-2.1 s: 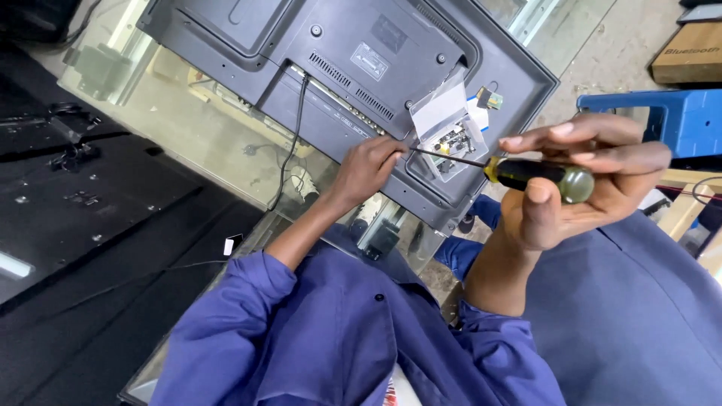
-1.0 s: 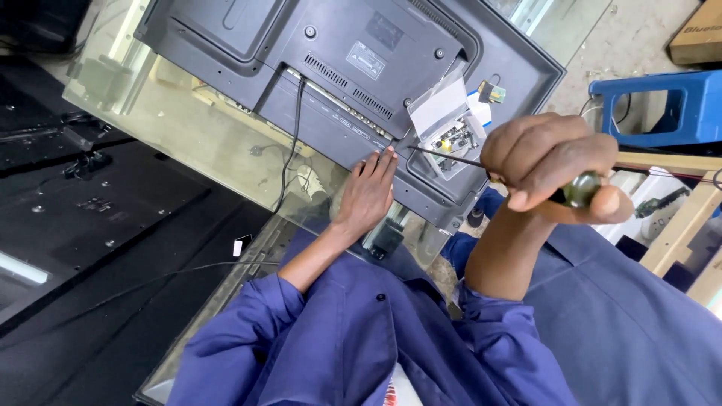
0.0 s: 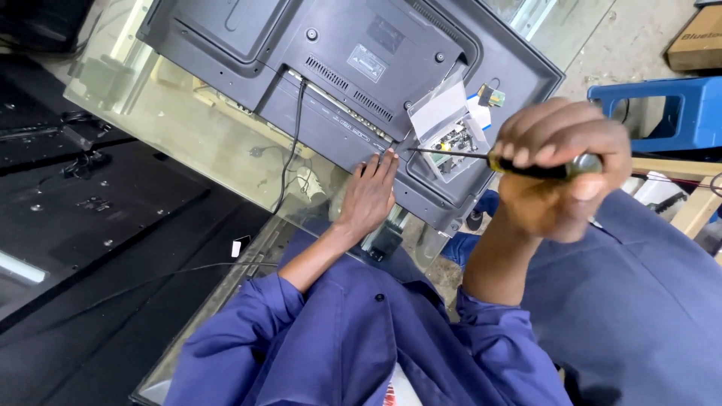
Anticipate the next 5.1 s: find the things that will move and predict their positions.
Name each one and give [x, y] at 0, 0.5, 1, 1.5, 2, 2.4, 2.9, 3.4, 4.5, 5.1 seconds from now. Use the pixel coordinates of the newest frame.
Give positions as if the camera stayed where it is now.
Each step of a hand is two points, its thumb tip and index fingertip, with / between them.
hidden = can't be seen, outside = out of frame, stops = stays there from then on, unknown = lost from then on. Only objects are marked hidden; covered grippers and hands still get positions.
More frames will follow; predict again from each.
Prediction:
long screwdriver with black and yellow handle: [492, 158] [495, 162] [497, 169] [499, 170] [503, 176] [571, 267] [594, 241] [526, 304] [597, 233] [575, 250]
left hand: [390, 189]/[395, 155] [390, 189]/[394, 156] [390, 190]/[394, 155] [390, 189]/[395, 154] [391, 189]/[395, 154] [391, 185]/[398, 158] [450, 163]/[461, 148] [452, 156]/[452, 155] [463, 140]/[472, 142] [461, 133]/[472, 140]
right hand: [587, 181]/[544, 161] [560, 189]/[557, 153] [570, 187]/[563, 153] [580, 188]/[565, 154] [572, 193]/[565, 172] [715, 391]/[662, 322] [709, 332]/[662, 305] [581, 357]/[562, 361] [713, 265]/[629, 292] [683, 298]/[618, 302]

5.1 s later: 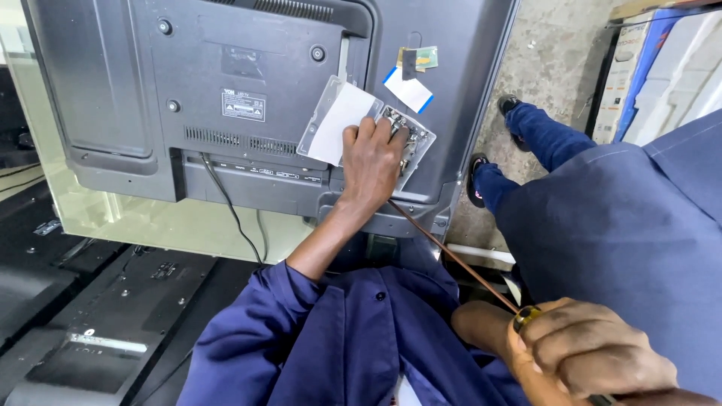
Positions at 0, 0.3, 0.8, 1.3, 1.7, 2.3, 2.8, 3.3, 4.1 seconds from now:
left hand: [381, 136]/[397, 140] [380, 135]/[395, 147] [385, 143]/[388, 153] [392, 147]/[416, 128] [397, 146]/[415, 132] [364, 158]/[383, 130] [369, 159]/[380, 132] [367, 170]/[382, 153] [363, 166]/[373, 137]
right hand: [654, 398]/[575, 379] [625, 391]/[573, 382] [629, 387]/[577, 378] [605, 394]/[577, 383] [612, 378]/[591, 377] [595, 394]/[564, 382] [590, 403]/[568, 386] [594, 393]/[563, 382] [581, 393]/[559, 382]

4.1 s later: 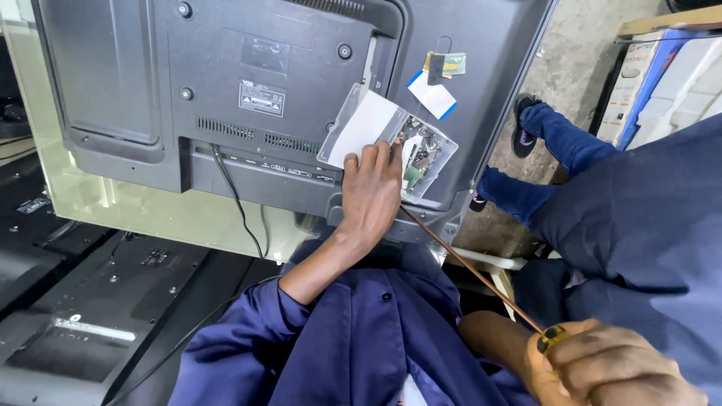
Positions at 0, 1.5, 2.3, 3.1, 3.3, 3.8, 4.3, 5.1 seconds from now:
long screwdriver with black and yellow handle: [530, 321] [531, 320] [531, 322] [516, 328] [514, 333] [510, 345] outside [532, 377]
left hand: [382, 168]/[395, 139] [387, 156]/[413, 124] [388, 146]/[408, 152] [396, 181]/[404, 174] [402, 182]/[408, 176] [378, 209]/[383, 202] [301, 277]/[304, 270] [315, 309]/[316, 302]
right hand: outside/[586, 404] [607, 389]/[600, 379] outside/[591, 405] outside outside outside outside outside

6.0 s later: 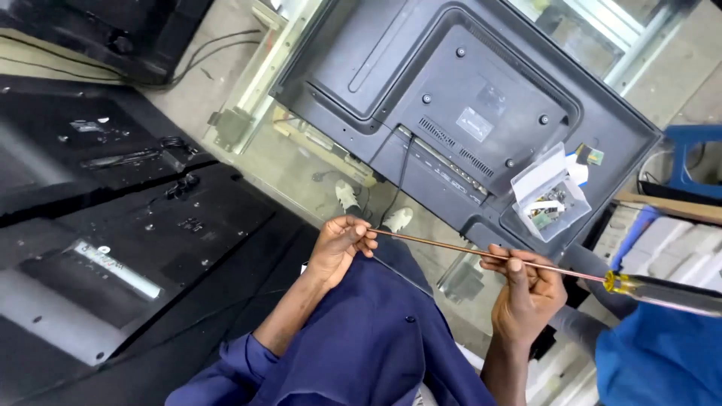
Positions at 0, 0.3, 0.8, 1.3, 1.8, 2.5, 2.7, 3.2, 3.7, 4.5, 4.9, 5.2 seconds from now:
long screwdriver with black and yellow handle: [575, 274] [573, 264] [519, 180] [472, 100] [445, 81] [435, 89] [449, 70] [432, 59] [447, 60] [443, 119] [416, 103] [398, 77]
left hand: [364, 230]/[367, 231] [368, 230]/[375, 220] [368, 150]/[373, 121] [367, 145]/[372, 116] [366, 144]/[370, 115] [366, 143]/[369, 115] [366, 145]/[369, 115] [364, 145]/[367, 115] [355, 137]/[360, 118] [297, 121]/[301, 115] [295, 143]/[301, 130] [299, 137]/[293, 87]
right hand: [513, 260]/[514, 254] [518, 250]/[520, 246] [475, 153]/[497, 159] [421, 86]/[432, 82] [395, 72]/[396, 70] [388, 76]/[379, 76] [393, 66]/[389, 67] [382, 57]/[385, 35] [392, 63]/[406, 51] [406, 120]/[425, 113] [377, 105]/[394, 103] [352, 79]/[369, 86]

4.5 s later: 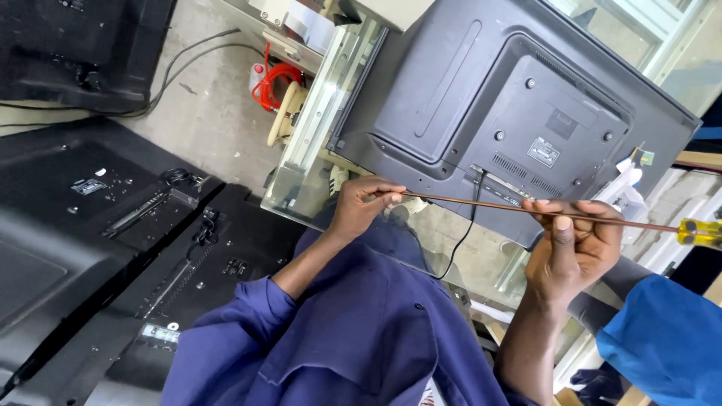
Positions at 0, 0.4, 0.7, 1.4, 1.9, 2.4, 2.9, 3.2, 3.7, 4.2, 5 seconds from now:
long screwdriver with black and yellow handle: [615, 222] [589, 210] [591, 203] [523, 183] [501, 188] [612, 241] outside outside outside outside outside
clear plastic screw box with hinged lid: [623, 197] [623, 197] [623, 197] [623, 197] [623, 197] [623, 197] [623, 197] [623, 197] [618, 205] [625, 202] [582, 146]
left hand: [401, 197]/[403, 189] [389, 209]/[397, 198] [393, 203]/[384, 157] [384, 178]/[374, 140] [384, 179]/[374, 139] [387, 176]/[388, 147] [444, 203]/[449, 205] [517, 252]/[516, 258] [610, 231]/[574, 213] [599, 206]/[578, 226] [557, 151]/[542, 150]
right hand: [564, 217]/[583, 208] [535, 207]/[550, 201] [522, 196]/[536, 197] [453, 166]/[457, 168] [431, 165]/[425, 161] [511, 204]/[515, 193] [660, 309]/[661, 299] [720, 380]/outside outside outside outside

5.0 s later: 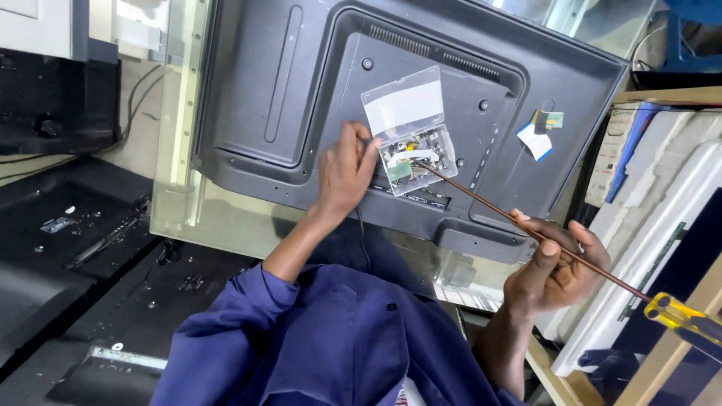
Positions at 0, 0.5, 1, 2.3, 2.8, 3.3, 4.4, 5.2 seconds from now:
long screwdriver with black and yellow handle: [604, 274] [594, 241] [594, 241] [589, 248] [601, 290] [600, 329] outside outside
clear plastic screw box with hinged lid: [411, 132] [408, 129] [408, 129] [408, 129] [408, 129] [408, 129] [401, 161] [386, 303]
left hand: [380, 142]/[369, 143] [394, 181]/[402, 159] [389, 181]/[408, 155] [400, 184]/[394, 147] [396, 212]/[400, 185] [388, 224]/[388, 220] [372, 202]/[356, 225] [328, 325]/[306, 344]
right hand: [553, 242]/[571, 230] [547, 220]/[565, 210] [555, 223]/[579, 213] [552, 228]/[574, 218] [566, 269]/[588, 258] [567, 308]/[589, 294] outside outside

